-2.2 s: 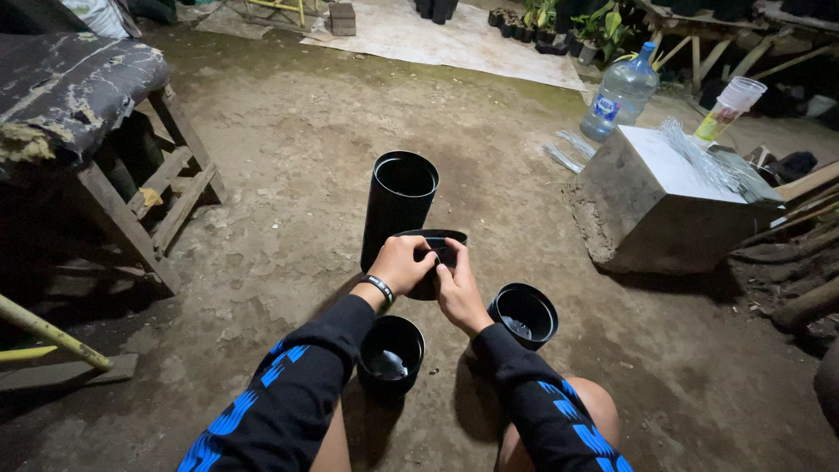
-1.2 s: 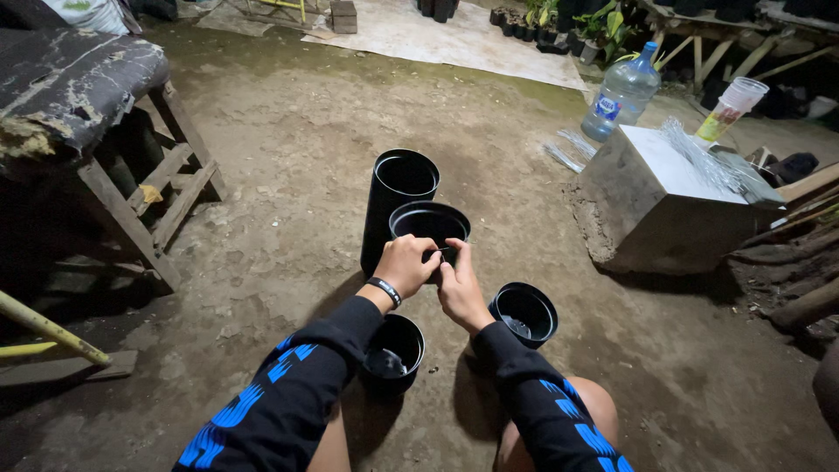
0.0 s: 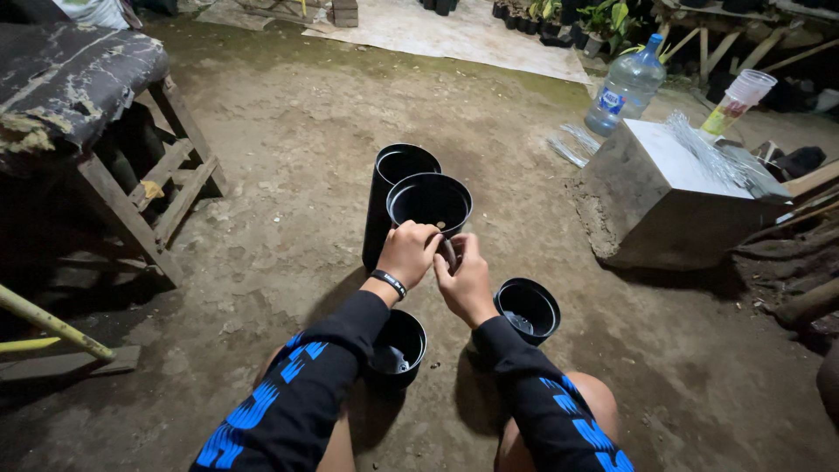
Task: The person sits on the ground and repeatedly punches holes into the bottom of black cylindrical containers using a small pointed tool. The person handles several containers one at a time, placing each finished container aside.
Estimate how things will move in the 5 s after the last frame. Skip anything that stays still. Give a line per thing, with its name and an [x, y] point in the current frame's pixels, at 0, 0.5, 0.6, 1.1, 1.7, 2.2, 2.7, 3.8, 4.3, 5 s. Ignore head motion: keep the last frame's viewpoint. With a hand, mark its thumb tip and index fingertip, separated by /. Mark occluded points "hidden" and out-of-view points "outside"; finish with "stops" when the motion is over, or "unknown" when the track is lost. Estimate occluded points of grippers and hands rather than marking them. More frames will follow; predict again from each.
black plastic pot: [429, 214] [422, 218] [402, 210] [424, 251] [436, 258] [447, 265] [451, 277] [418, 237] [420, 248] [434, 263]
small pointed tool with a brown handle: [448, 253] [444, 255] [438, 265] [449, 256] [449, 262] [491, 270] [501, 280] [462, 283] [464, 261] [455, 258]
left hand: [440, 237]/[438, 234] [433, 234]/[428, 234] [418, 220]/[415, 222] [422, 241]/[419, 238] [435, 257]/[437, 251] [397, 253]/[411, 238] [403, 267]/[414, 258] [435, 255]/[434, 250] [439, 249]/[436, 245] [437, 256]/[436, 256]
right hand: [442, 254]/[459, 237] [445, 253]/[443, 257] [444, 253]/[437, 261] [439, 256]/[447, 235] [443, 258]/[442, 257] [482, 272]/[480, 269] [490, 280]/[488, 276] [450, 295]/[457, 277] [456, 258]/[458, 246] [446, 261]/[451, 239]

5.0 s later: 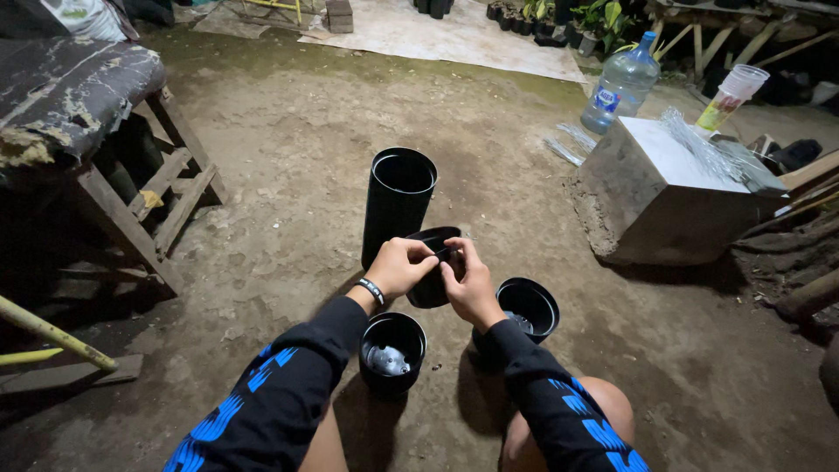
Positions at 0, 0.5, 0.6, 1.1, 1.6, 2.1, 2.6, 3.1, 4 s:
black plastic pot: [431, 266] [421, 250] [420, 244] [420, 231] [420, 238] [419, 231] [424, 215] [426, 212] [419, 215]

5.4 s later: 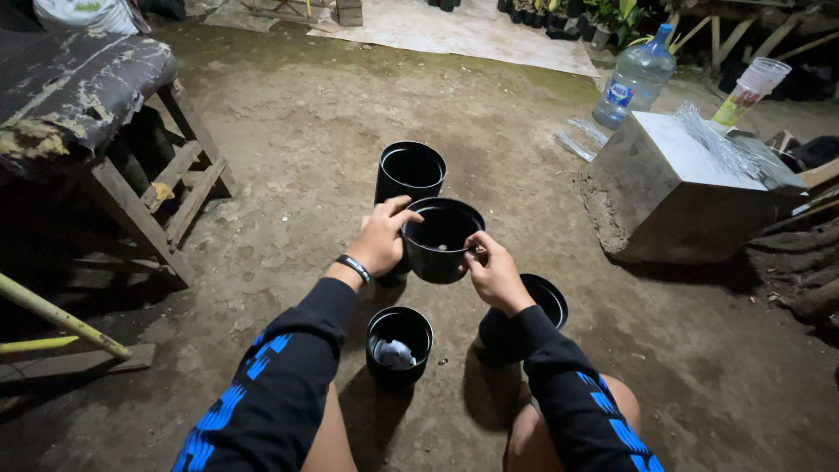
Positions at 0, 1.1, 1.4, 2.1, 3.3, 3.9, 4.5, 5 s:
black plastic pot: [442, 239] [445, 212] [445, 215] [446, 213] [433, 227] [433, 223] [433, 216] [434, 210]
small pointed tool with a brown handle: [475, 254] [474, 248] [475, 249] [477, 249] [456, 252] [454, 250] stops
left hand: [400, 236]/[418, 221] [451, 248]/[447, 240] [449, 251]/[444, 243] [447, 248]/[445, 244] [442, 235]/[437, 233] stops
right hand: [466, 254]/[465, 250] [463, 245]/[469, 238] [465, 244]/[471, 237] [467, 243]/[473, 236] [452, 256]/[466, 217] [449, 252]/[461, 216] stops

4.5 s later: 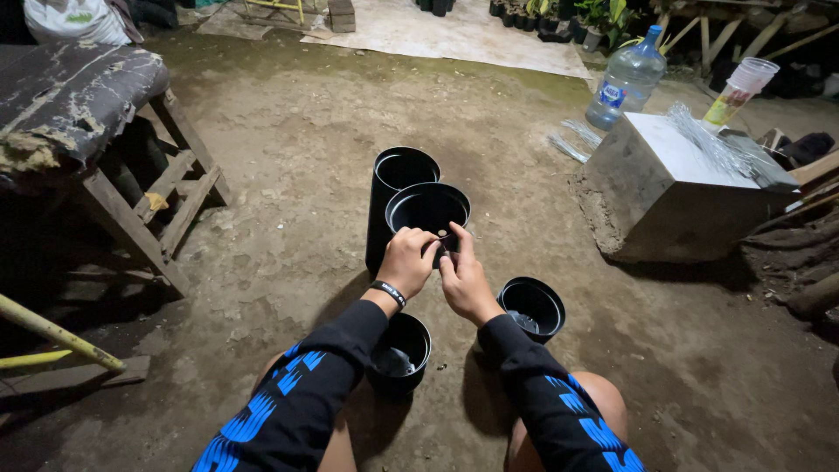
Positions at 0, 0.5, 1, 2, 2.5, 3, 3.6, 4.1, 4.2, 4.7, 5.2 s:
black plastic pot: [427, 223] [428, 217] [432, 209] [407, 197] [414, 206] [410, 203] [419, 197] [421, 211] [422, 203] [438, 258] [522, 311]
small pointed tool with a brown handle: [448, 254] [448, 252] [451, 249] [441, 258] [436, 262] [434, 256] [435, 248] [439, 255] [440, 252] [480, 248] [508, 270]
left hand: [436, 243]/[435, 241] [438, 245]/[437, 242] [443, 247]/[443, 245] [415, 229]/[415, 227] [422, 234]/[422, 233] [421, 232]/[421, 230] [427, 232]/[429, 228] [429, 238]/[428, 237] [428, 237]/[430, 236] [437, 263]/[436, 257] [424, 372]/[423, 344]
right hand: [445, 258]/[454, 223] [446, 255]/[452, 226] [448, 254]/[457, 233] [422, 265]/[414, 229] unknown

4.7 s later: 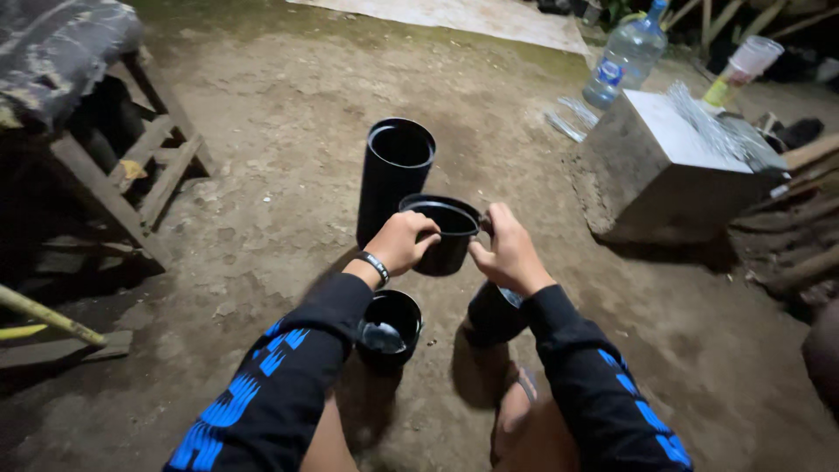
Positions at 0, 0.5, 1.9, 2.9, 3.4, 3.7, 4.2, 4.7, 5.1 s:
black plastic pot: [439, 235] [522, 289] stops
black plastic pot: [387, 329] [390, 331] [388, 329] [390, 335] [386, 336] [394, 320] [434, 227] [439, 226] [432, 218]
small pointed tool with a brown handle: [482, 226] [508, 248] [468, 259] [476, 264] [470, 266] [464, 262] [467, 222] [468, 213] [449, 222]
left hand: [437, 240]/[436, 233] [419, 348]/[418, 320] [403, 353]/[402, 354] [394, 368]/[384, 365] [401, 361]/[392, 364] [404, 323]/[401, 325] [435, 226]/[433, 221] [434, 214]/[431, 211] [430, 208]/[427, 205]
right hand: [473, 239]/[483, 224] [511, 262]/[517, 251] [462, 274]/[473, 271] [467, 273]/[481, 270] [463, 279]/[476, 277] [451, 270]/[463, 262] [456, 222]/[454, 222] [462, 207]/[464, 196] [447, 224]/[454, 189]

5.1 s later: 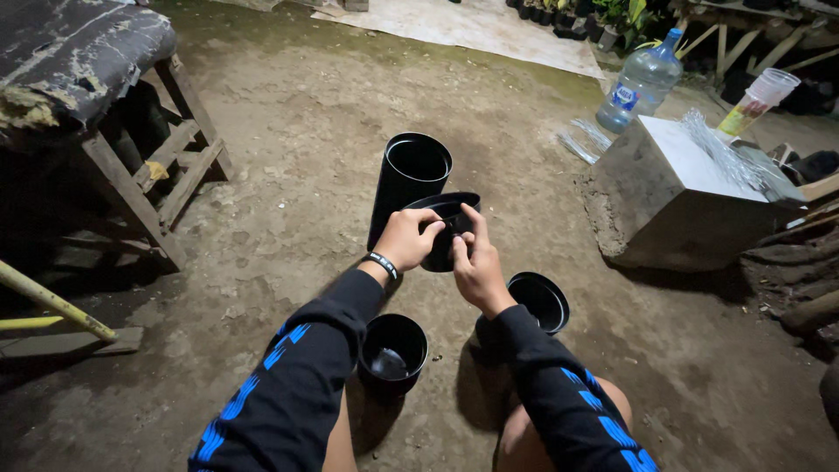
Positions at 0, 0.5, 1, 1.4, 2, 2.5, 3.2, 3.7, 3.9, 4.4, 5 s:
black plastic pot: [443, 232] [444, 230] [443, 225] [445, 226] [443, 226] [443, 196] [451, 181] [450, 180] [447, 174] [449, 178] [434, 220]
small pointed tool with a brown handle: [460, 237] [459, 238] [460, 235] [461, 235] [460, 234] [463, 228] [469, 225] [471, 223] [467, 229] [466, 232] [477, 239]
left hand: [441, 223]/[439, 219] [444, 224]/[442, 221] [448, 223]/[446, 219] [449, 223]/[445, 218] [446, 224]/[443, 218] [450, 225]/[448, 220] [460, 228]/[458, 225] [459, 230]/[459, 219] [452, 223]/[454, 220] [458, 234]/[454, 223] [436, 219]/[437, 208]
right hand: [458, 239]/[467, 205] [456, 241]/[463, 206] [458, 240]/[465, 206] [458, 240]/[465, 206] [456, 240]/[461, 205] [459, 233]/[466, 209] [463, 224]/[469, 216] [464, 219]/[475, 205] [458, 225]/[475, 216] [466, 228]/[462, 234] [467, 239]/[477, 220]

